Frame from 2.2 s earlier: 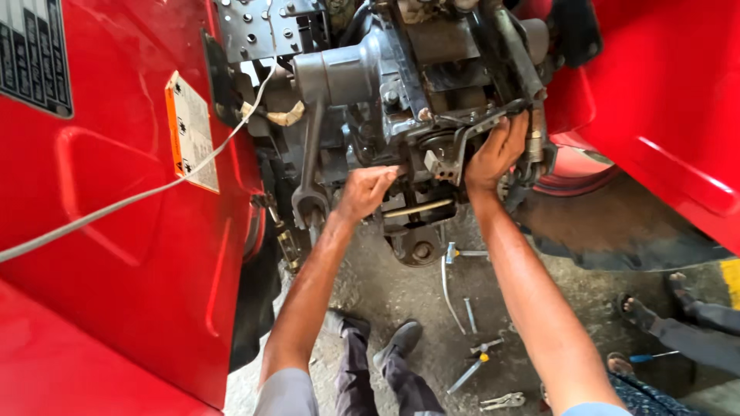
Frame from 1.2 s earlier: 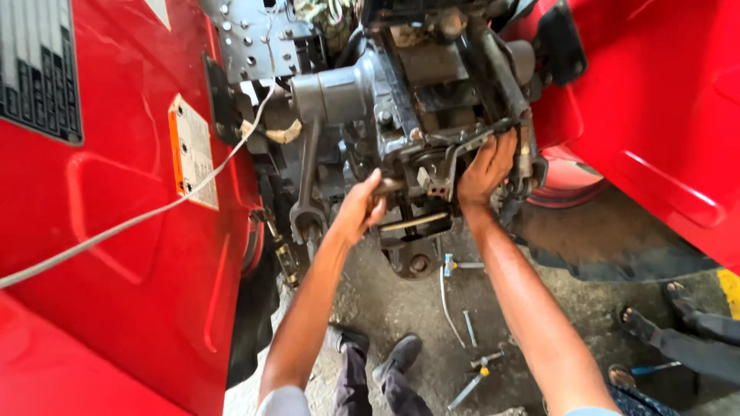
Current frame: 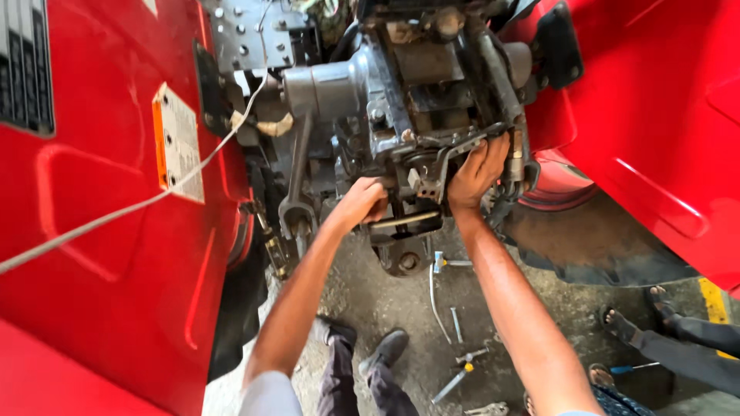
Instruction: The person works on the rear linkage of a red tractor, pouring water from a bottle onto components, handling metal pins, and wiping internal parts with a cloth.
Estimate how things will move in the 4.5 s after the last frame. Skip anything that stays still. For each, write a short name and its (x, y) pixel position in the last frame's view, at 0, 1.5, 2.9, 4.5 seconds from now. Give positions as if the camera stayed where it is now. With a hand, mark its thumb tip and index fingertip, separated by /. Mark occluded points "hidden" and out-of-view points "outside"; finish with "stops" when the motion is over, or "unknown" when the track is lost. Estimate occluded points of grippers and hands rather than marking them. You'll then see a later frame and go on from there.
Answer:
left hand: (383, 191)/(382, 204) (382, 186)/(385, 186) (366, 195)/(378, 195) (290, 292)/(303, 277)

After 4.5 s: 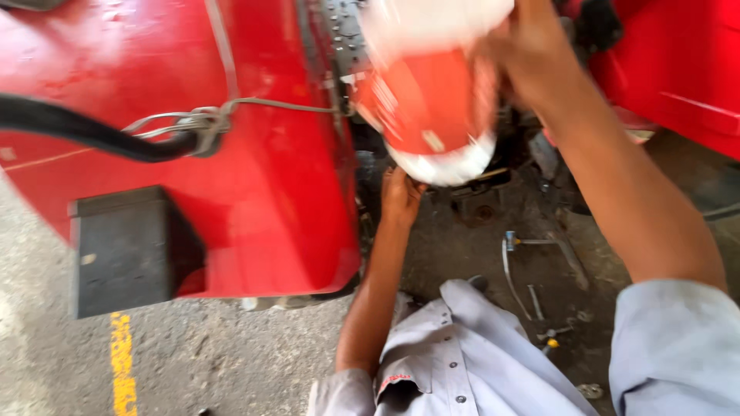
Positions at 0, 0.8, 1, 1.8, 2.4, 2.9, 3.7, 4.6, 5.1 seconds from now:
clear plastic bottle with red label: (428, 81) (525, 212) (511, 208) (495, 215) (501, 208) (492, 198) (502, 202) (535, 221) (552, 192)
left hand: (406, 155)/(412, 150) (457, 139)/(462, 140) (456, 128)/(454, 143) (454, 146)/(445, 133) (452, 146)/(447, 137) (461, 133)/(458, 133) (449, 155)/(450, 139) (507, 167)/(509, 171) (510, 139)/(511, 133)
right hand: (405, 68)/outside (534, 215)/(526, 199) (519, 212)/(516, 194) (502, 220)/(503, 205) (509, 211)/(507, 199) (494, 218)/(507, 196) (502, 222)/(516, 204) (553, 220)/(540, 215) (570, 202)/(562, 187)

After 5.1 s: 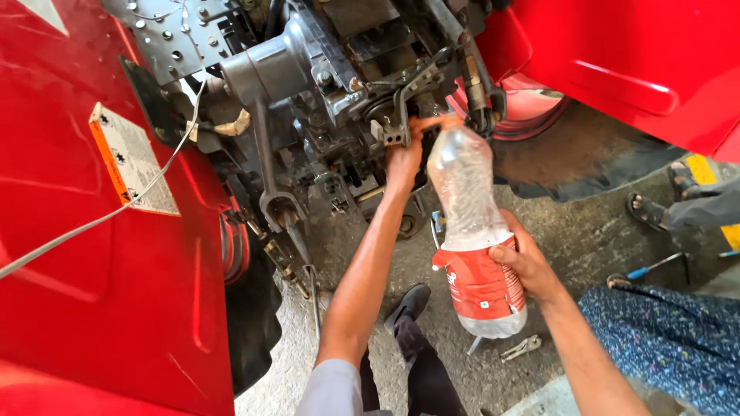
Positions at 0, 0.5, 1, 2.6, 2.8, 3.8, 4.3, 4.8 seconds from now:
clear plastic bottle with red label: (474, 228) (482, 229) (462, 267) hidden hidden hidden hidden hidden
left hand: (414, 131)/(414, 120) (397, 144)/(402, 130) (400, 148)/(407, 139) (283, 132)/(284, 119) (252, 144)/(246, 128) (397, 139)/(395, 129) (402, 128)/(398, 122) (400, 123)/(398, 119)
right hand: (497, 251)/(485, 210) (505, 265)/(498, 213) (480, 280)/(467, 241) unknown

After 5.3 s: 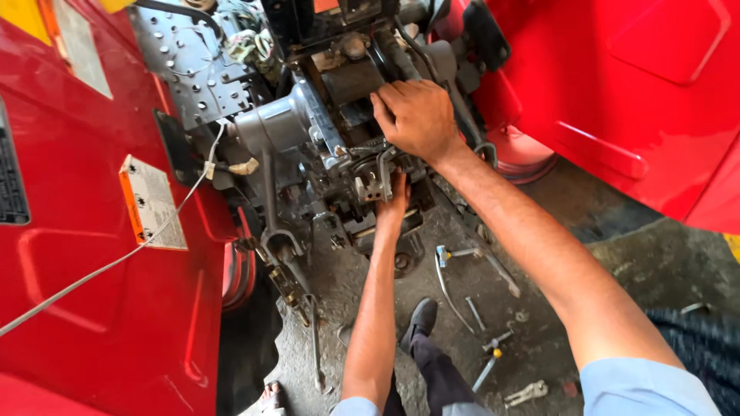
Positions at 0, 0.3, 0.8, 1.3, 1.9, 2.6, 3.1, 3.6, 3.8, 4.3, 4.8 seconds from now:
left hand: (398, 173)/(404, 180) (398, 173)/(395, 165) (401, 174)/(403, 167) (411, 175)/(407, 174) (410, 182)/(406, 174) (410, 181)/(405, 174) (406, 182)/(404, 181) (404, 174)/(407, 172) (403, 177)/(402, 172) (397, 169)/(396, 163) (394, 167)/(399, 163)
right hand: (373, 97)/(386, 103) (373, 98)/(387, 106) (374, 107)/(389, 113) (376, 109)/(390, 115) (380, 113)/(392, 118) (378, 115)/(393, 121) (380, 112)/(394, 118) (382, 110)/(396, 118) (381, 111)/(396, 118) (381, 113)/(396, 120) (380, 118)/(393, 123)

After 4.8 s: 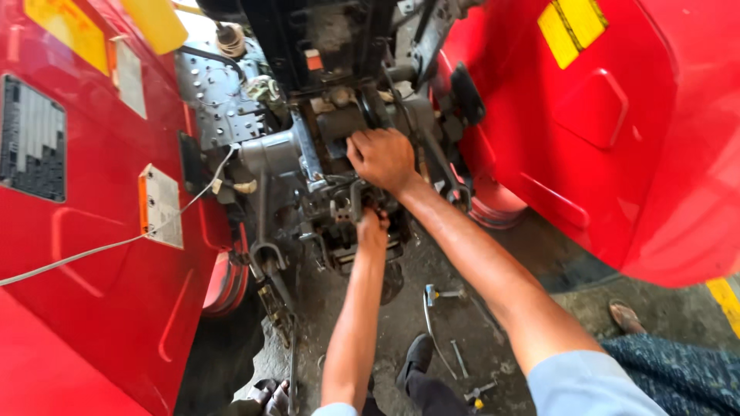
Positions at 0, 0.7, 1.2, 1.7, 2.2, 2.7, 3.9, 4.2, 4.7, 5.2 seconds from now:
left hand: (369, 199)/(375, 197) (383, 212)/(388, 214) (378, 210)/(383, 207) (380, 205)/(383, 203) (378, 206)/(384, 210) (372, 207)/(375, 203) (375, 204)/(384, 203) (378, 204)/(384, 202) (377, 209)/(382, 205) (372, 210)/(379, 208)

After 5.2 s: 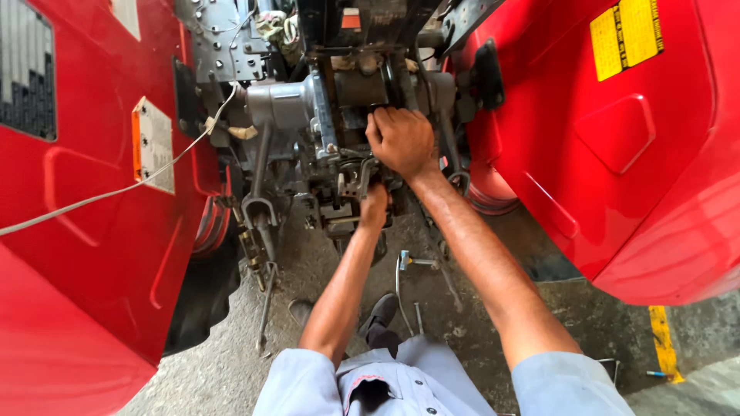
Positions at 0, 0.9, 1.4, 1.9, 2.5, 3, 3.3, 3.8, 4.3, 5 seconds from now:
left hand: (376, 177)/(384, 176) (370, 177)/(378, 178) (380, 187)/(378, 178) (371, 180)/(376, 194) (373, 192)/(381, 201) (367, 190)/(365, 199) (374, 191)/(373, 215) (373, 189)/(375, 208) (370, 184)/(374, 190) (373, 172)/(375, 188)
right hand: (371, 117)/(382, 125) (370, 110)/(381, 119) (370, 111)/(380, 120) (367, 108)/(378, 115) (368, 117)/(377, 122) (376, 117)/(384, 122) (380, 116)/(389, 121) (378, 112)/(386, 118) (376, 112)/(384, 117) (376, 107)/(384, 109)

